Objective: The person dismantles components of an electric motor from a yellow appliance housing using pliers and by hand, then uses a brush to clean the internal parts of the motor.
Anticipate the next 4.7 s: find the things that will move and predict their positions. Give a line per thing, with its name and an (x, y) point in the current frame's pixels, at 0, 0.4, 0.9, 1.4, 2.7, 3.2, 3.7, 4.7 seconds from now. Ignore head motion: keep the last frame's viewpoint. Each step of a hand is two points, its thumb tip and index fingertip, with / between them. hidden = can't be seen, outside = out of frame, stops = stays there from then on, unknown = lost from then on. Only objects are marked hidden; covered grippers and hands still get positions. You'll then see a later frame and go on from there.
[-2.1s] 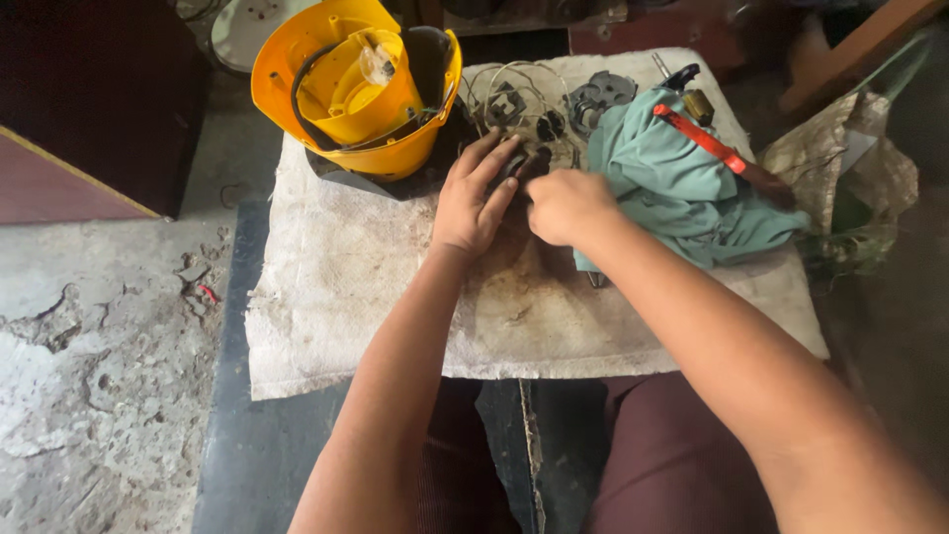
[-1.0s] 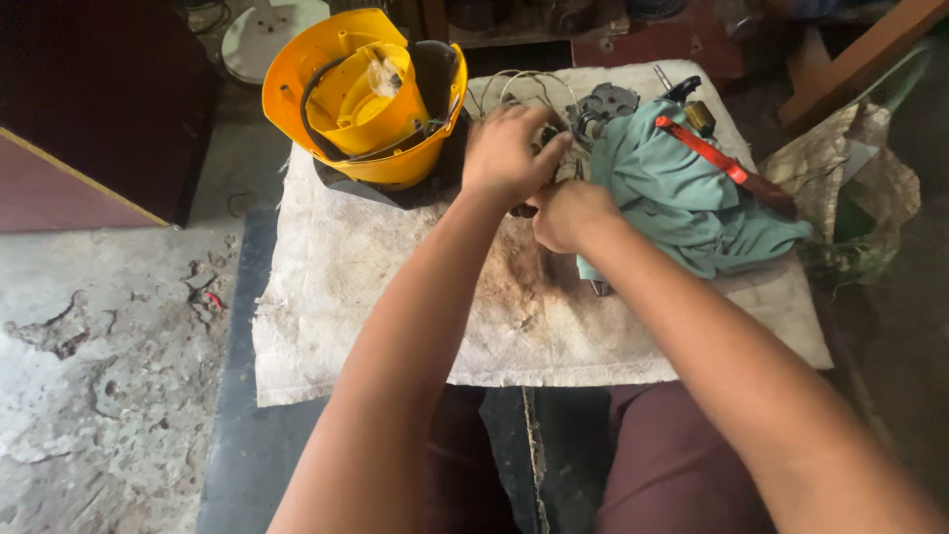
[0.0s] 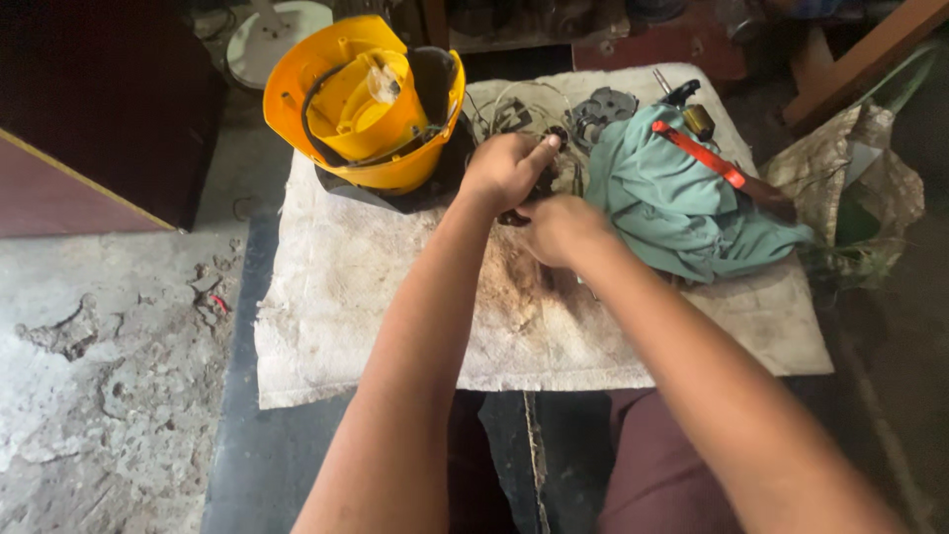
right hand: (534, 233)/(520, 211) (531, 236)/(518, 210) (529, 227)/(513, 206) (535, 229)/(540, 230) (537, 228)/(534, 215) (540, 227)/(528, 209) (526, 223)/(514, 204) (530, 229)/(513, 207)

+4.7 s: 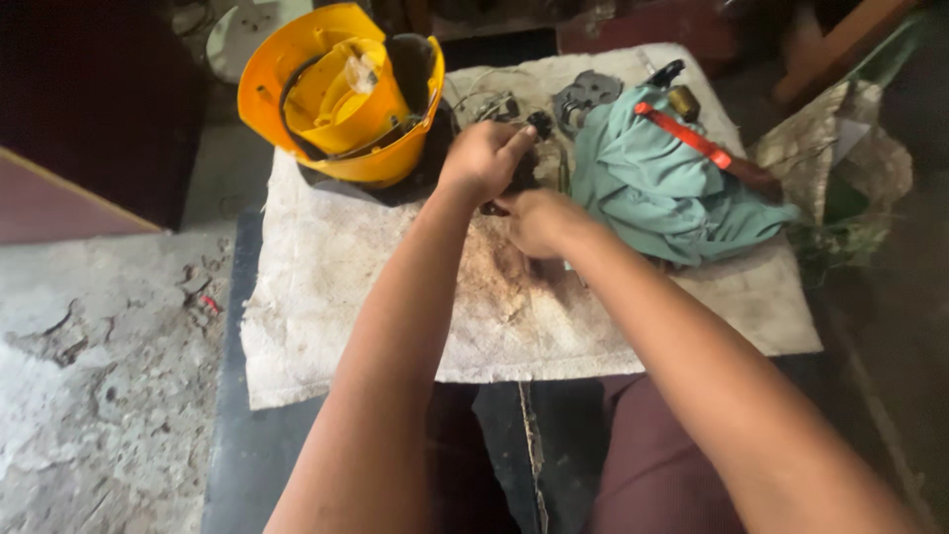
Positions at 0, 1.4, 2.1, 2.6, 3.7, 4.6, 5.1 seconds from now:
right hand: (513, 222)/(496, 201) (523, 212)/(528, 222) (524, 213)/(518, 211) (516, 213)/(516, 217) (521, 224)/(499, 198) (514, 223)/(499, 200) (523, 226)/(505, 205)

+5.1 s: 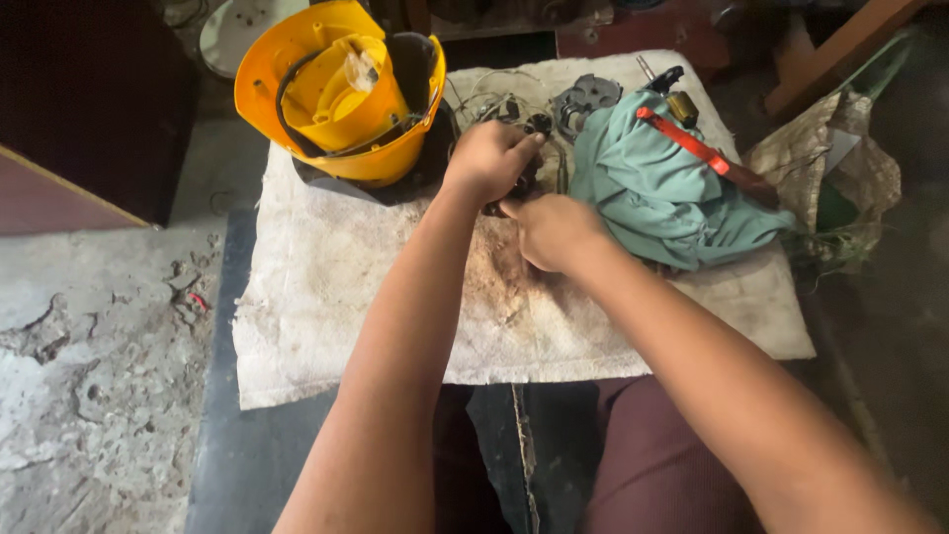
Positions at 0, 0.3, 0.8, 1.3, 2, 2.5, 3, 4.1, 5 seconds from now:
brown sandpaper strip: hidden hidden hidden hidden hidden hidden hidden (592, 171) (572, 195)
right hand: (523, 227)/(505, 205) (522, 212)/(514, 208) (517, 208)/(532, 224) (518, 213)/(527, 219) (517, 217)/(512, 211) (518, 226)/(502, 201) (510, 219)/(496, 197) (599, 174)/(593, 173) (568, 195)/(565, 171)

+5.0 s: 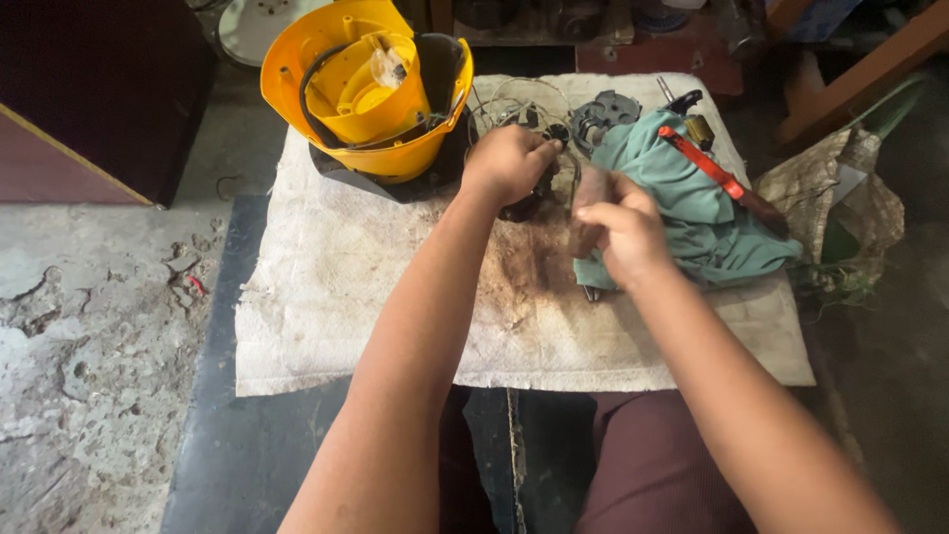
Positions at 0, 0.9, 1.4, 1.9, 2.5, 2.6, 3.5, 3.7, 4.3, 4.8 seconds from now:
brown sandpaper strip: (589, 208) (542, 199) (540, 203) (539, 202) (533, 203) (535, 205) hidden hidden hidden hidden
right hand: (585, 208)/(583, 183) (543, 247)/(526, 213) (539, 249)/(525, 209) (540, 246)/(528, 209) (527, 256)/(524, 214) (529, 259)/(520, 212) (527, 248)/(517, 214) (542, 255)/(519, 216) (540, 236)/(530, 213) (534, 219)/(531, 210)

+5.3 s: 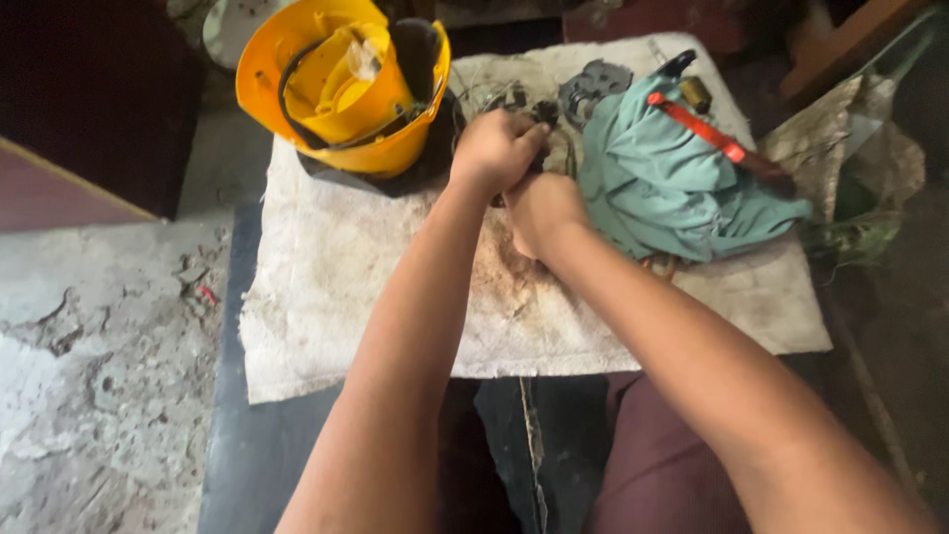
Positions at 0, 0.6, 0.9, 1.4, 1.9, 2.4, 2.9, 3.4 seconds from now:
right hand: (527, 216)/(523, 203) (535, 234)/(519, 193) (529, 228)/(519, 204) (525, 233)/(501, 193) (521, 234)/(502, 197) (537, 218)/(517, 186) (538, 215)/(529, 198) (540, 217)/(530, 201)

